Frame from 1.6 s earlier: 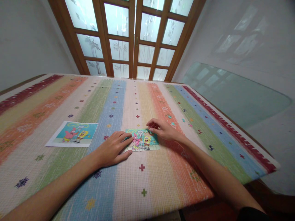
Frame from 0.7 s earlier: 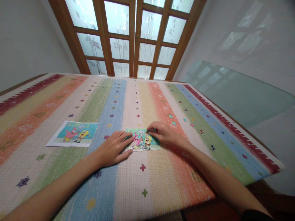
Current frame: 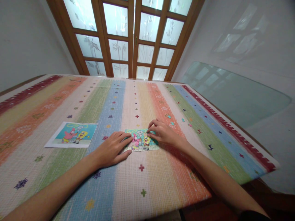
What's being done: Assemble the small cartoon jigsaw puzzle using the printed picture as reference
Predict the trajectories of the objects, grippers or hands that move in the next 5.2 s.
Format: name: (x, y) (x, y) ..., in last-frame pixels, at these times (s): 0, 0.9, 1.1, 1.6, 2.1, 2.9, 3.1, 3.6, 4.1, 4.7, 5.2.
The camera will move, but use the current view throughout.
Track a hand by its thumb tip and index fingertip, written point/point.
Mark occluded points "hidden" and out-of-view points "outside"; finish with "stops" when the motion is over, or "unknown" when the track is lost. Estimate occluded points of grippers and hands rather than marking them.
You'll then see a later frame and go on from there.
pink jigsaw piece: (189, 125) (189, 125) (189, 125) (189, 125) (189, 125) (189, 125) (189, 125) (190, 125) (183, 124) (137, 141) (136, 141)
left hand: (130, 151)/(135, 141) (129, 148)/(133, 134) (128, 147)/(129, 128) (129, 149)/(129, 129) (129, 149)/(129, 130) (128, 148)/(130, 130) (128, 149)/(129, 130) (129, 149)/(130, 131) (129, 149)/(131, 131) (129, 150)/(131, 131) (130, 161)/(142, 146)
right hand: (147, 136)/(147, 136) (153, 148)/(147, 128) (155, 153)/(147, 129) (154, 152)/(147, 133) (149, 152)/(148, 140) (151, 139)/(149, 137) (161, 126)/(159, 127) (193, 127)/(192, 127) (184, 123)/(184, 125) (138, 142)/(136, 144) (146, 142)/(144, 143)

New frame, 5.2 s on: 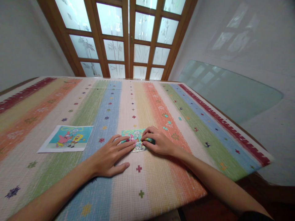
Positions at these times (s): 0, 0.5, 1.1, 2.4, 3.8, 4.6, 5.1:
teal jigsaw piece: (169, 123) (169, 123) (169, 123) (169, 123) (170, 124) (154, 128) (142, 134)
right hand: (143, 143)/(141, 143) (143, 143)/(142, 143) (143, 144)/(142, 144) (174, 125)/(171, 122) (171, 126)/(172, 125) (155, 129)/(155, 130) (143, 135)/(143, 136)

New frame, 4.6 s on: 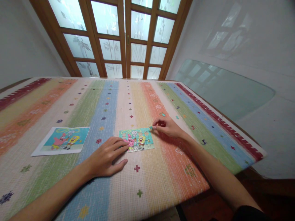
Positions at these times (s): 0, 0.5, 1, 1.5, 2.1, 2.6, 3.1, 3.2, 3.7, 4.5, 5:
teal jigsaw piece: (151, 128) (140, 133) (139, 133) (139, 133) (139, 134) hidden hidden hidden hidden hidden hidden
left hand: (125, 159)/(132, 150) (126, 159)/(131, 149) (126, 159)/(131, 149) (126, 159)/(132, 149) (125, 159)/(132, 149) (126, 159)/(132, 149) (125, 159)/(132, 150) (125, 159)/(132, 149) (125, 158)/(131, 150) (124, 153)/(132, 143) (122, 152)/(121, 129)
right hand: (152, 128)/(153, 129) (141, 135)/(141, 135) (141, 134)/(139, 136) (141, 135)/(141, 136) (139, 140)/(142, 140) (142, 142)/(139, 140) (141, 142)/(139, 140) (141, 141)/(139, 140) (142, 140)/(137, 133) (143, 146)/(137, 130) (153, 152)/(143, 123)

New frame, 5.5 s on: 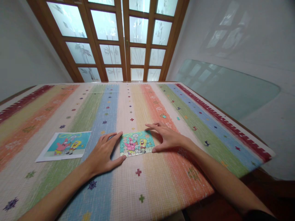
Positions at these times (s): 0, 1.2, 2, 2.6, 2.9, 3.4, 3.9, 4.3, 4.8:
teal jigsaw piece: (178, 118) (178, 117) (175, 119) (137, 147) (132, 156) (131, 155) hidden hidden hidden
left hand: (123, 155)/(123, 133) (123, 154)/(124, 135) (123, 154)/(125, 135) (129, 157)/(132, 143) (131, 160)/(135, 149) (131, 159)/(134, 150) (127, 151)/(126, 146) (126, 152)/(124, 147) (124, 150)/(127, 147)
right hand: (154, 153)/(143, 125) (177, 119)/(174, 117) (174, 119)/(175, 120) (139, 145)/(139, 143) (135, 155)/(134, 152) (135, 155)/(133, 151) (140, 142)/(140, 139) (146, 136)/(146, 136) (147, 136)/(147, 135)

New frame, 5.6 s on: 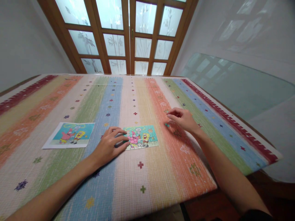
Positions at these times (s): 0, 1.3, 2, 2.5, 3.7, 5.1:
teal jigsaw piece: (168, 125) (153, 132) (137, 146) (137, 142) (152, 130) hidden
left hand: (129, 142)/(130, 142) (129, 143)/(130, 138) (137, 149)/(136, 144) (132, 143)/(132, 139) (127, 141)/(132, 136) (130, 147)/(131, 135)
right hand: (168, 116)/(167, 117) (151, 133)/(154, 132) (139, 149)/(139, 148) (142, 142)/(139, 145) (154, 125)/(153, 130) (169, 114)/(168, 113)

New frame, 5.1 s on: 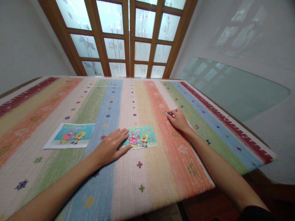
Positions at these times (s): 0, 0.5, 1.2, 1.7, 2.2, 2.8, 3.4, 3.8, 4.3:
teal jigsaw piece: (166, 113) (166, 116) (150, 128) (150, 129) (151, 129) (151, 128) stops
left hand: (129, 147)/(131, 136) (129, 149)/(130, 137) (128, 150)/(129, 139) (127, 148)/(129, 138) (125, 146)/(129, 138) (124, 143)/(129, 138) stops
right hand: (168, 115)/(166, 115) (167, 117)/(167, 117) (152, 129)/(150, 128) (151, 132)/(148, 130) (153, 130)/(150, 129) stops

